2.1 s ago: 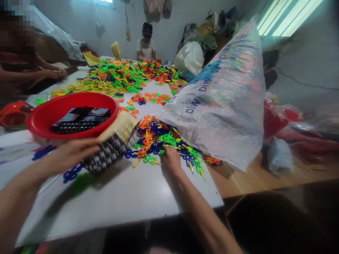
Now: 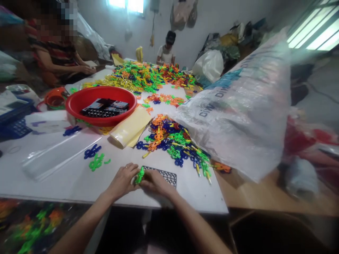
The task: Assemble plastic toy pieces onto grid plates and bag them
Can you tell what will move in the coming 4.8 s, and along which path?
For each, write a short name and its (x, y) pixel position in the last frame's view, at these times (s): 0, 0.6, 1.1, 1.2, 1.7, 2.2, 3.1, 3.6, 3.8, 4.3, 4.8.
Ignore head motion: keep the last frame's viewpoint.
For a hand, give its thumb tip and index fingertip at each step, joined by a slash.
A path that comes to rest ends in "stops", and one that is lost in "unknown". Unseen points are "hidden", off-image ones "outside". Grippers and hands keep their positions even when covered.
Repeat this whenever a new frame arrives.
green plastic toy piece: (140, 176) (143, 168) (144, 167) (143, 167) (137, 175) (137, 175) (137, 175) hidden hidden hidden (139, 168)
orange plastic toy piece: hidden (157, 164) (155, 152) (155, 152) (155, 152) (146, 148) (155, 160) (150, 169) (152, 167) (144, 164) (150, 162)
left hand: (138, 181)/(141, 170) (145, 171)/(144, 164) (144, 166)/(144, 162) (143, 167)/(144, 164) (143, 153)/(141, 147) (147, 149)/(143, 148) (157, 159)/(157, 161) (141, 166)/(144, 161) (143, 165)/(145, 160) (149, 166)/(146, 154) (148, 168)/(144, 155)
right hand: (144, 174)/(141, 172) (160, 163)/(158, 161) (156, 165)/(155, 161) (152, 169)/(152, 168) (169, 164)/(166, 160) (159, 156)/(156, 154) (164, 166)/(163, 165) (145, 172)/(144, 174) (145, 170)/(145, 172) (144, 170)/(143, 170) (147, 168)/(151, 168)

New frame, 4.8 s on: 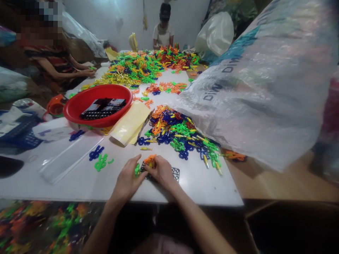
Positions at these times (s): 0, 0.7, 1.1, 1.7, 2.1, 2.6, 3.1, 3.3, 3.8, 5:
orange plastic toy piece: (150, 161) (152, 162) (141, 166) (142, 164) (139, 162) (141, 162) (135, 165) stops
blue plastic toy piece: hidden hidden hidden hidden (143, 141) (143, 141) (143, 141) (143, 141) (143, 141) (146, 155)
left hand: (146, 169)/(141, 155) (142, 155)/(139, 142) (148, 169)/(140, 154) (145, 163)/(144, 153) (141, 162)/(143, 157) (142, 162)/(140, 153) (141, 162)/(138, 152) (139, 162)/(139, 153) (138, 161)/(138, 156) (140, 161)/(142, 156)
right hand: (147, 167)/(152, 167) (146, 169)/(147, 169) (141, 168)/(141, 170) unknown

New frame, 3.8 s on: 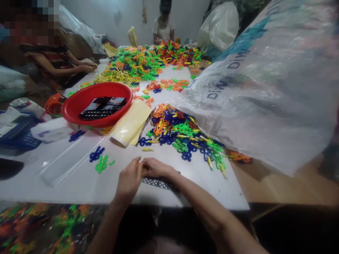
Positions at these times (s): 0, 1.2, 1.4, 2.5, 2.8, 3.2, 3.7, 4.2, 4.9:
black grid plate: (160, 180) (162, 177) (164, 178) (160, 174) (159, 170) stops
blue plastic toy piece: (144, 142) (148, 155) (141, 159) (139, 159) (137, 158) (137, 158) hidden hidden hidden
orange plastic toy piece: hidden hidden hidden (145, 174) (136, 164) (136, 166) (136, 167) hidden hidden
blue plastic toy piece: hidden hidden hidden (149, 136) (149, 136) (151, 130) (148, 162) (135, 152) hidden
left hand: (140, 163)/(140, 157) (141, 163)/(143, 157) (145, 164)/(140, 154) (143, 157)/(143, 149) (144, 160)/(138, 148) (142, 160)/(139, 149) (146, 162)/(140, 151) (142, 160)/(144, 151) (141, 156)/(143, 150)
right hand: (143, 168)/(142, 166) (146, 165)/(146, 163) (146, 165)/(144, 164) (143, 175)/(139, 169) (141, 175)/(137, 172) (160, 130)/(157, 128) (145, 169)/(141, 163) (143, 169)/(141, 168) (155, 147)/(156, 141)

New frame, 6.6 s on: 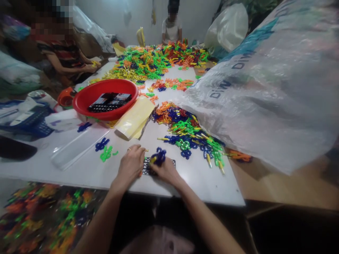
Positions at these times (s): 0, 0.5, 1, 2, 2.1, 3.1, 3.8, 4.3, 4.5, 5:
blue plastic toy piece: (159, 156) (143, 163) (142, 163) hidden hidden hidden hidden hidden hidden hidden
blue plastic toy piece: hidden hidden (157, 142) (150, 164) (142, 157) hidden hidden hidden hidden hidden
blue plastic toy piece: hidden hidden hidden hidden hidden (150, 154) (142, 161) (141, 156) (142, 151) (143, 155)
green plastic toy piece: hidden hidden hidden hidden hidden hidden hidden (160, 144) (158, 143) (153, 165)
left hand: (143, 153)/(145, 151) (150, 160)/(144, 148) (147, 159)/(147, 149) (149, 154)/(146, 145) (148, 155)/(145, 144) (150, 153)/(147, 144) (136, 144)/(136, 139) (146, 154)/(146, 146) (145, 150)/(144, 143) (152, 155)/(146, 143)
right hand: (152, 163)/(153, 166) (148, 174)/(145, 169) (158, 149)/(157, 150) (148, 167)/(144, 163) (146, 166)/(143, 163) (152, 162)/(149, 161) (163, 133)/(163, 133) (165, 151)/(166, 146) (156, 156)/(156, 154) (150, 169)/(147, 164)

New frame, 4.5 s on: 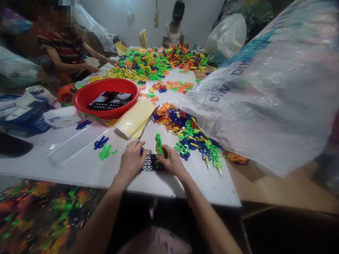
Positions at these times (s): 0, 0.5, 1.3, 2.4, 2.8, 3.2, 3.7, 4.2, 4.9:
black grid plate: (153, 162) (158, 163) (157, 167) (165, 170) (164, 171) (163, 171) (161, 173) (162, 171) (162, 165)
blue plastic toy piece: (142, 151) (143, 155) (145, 157) hidden hidden hidden (148, 162) hidden hidden
green plastic toy piece: (158, 143) (152, 166) (146, 165) (150, 176) (150, 178) (151, 177) (149, 175) (148, 176) (156, 169)
green plastic toy piece: hidden hidden hidden (171, 208) (171, 208) (170, 219) (168, 233) hidden hidden
blue plastic toy piece: hidden hidden hidden hidden hidden hidden (185, 153) (183, 151) (173, 156)
left hand: (144, 151)/(144, 144) (152, 155)/(146, 144) (149, 160)/(146, 145) (163, 160)/(159, 147) (155, 158)/(156, 158) (157, 158)/(156, 158) (128, 140)/(132, 137) (159, 152)/(157, 151) (164, 146)/(162, 141)
right hand: (155, 157)/(156, 155) (148, 170)/(146, 164) (161, 168)/(156, 166) (156, 170)/(154, 166) (157, 180)/(156, 179) (158, 217)/(151, 209) (172, 228)/(170, 214) (182, 142)/(179, 144) (166, 160)/(165, 159)

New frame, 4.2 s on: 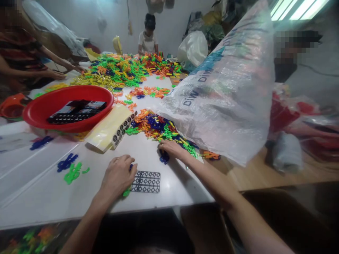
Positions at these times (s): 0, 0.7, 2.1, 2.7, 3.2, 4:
black grid plate: (144, 181) (144, 175) (146, 178) (144, 172) (142, 173) (144, 178)
green plastic toy piece: (127, 192) (135, 182) (132, 185) (133, 181) (131, 184) hidden
blue plastic toy piece: (165, 156) (154, 164) hidden hidden hidden hidden
left hand: (137, 162)/(137, 161) (143, 155)/(142, 150) (139, 158)/(138, 152) (136, 157)/(139, 155) (136, 157)/(139, 155) (139, 174)/(142, 159)
right hand: (162, 148)/(160, 149) (147, 169)/(146, 168) (160, 157)/(160, 154) (146, 173)/(149, 164) unknown

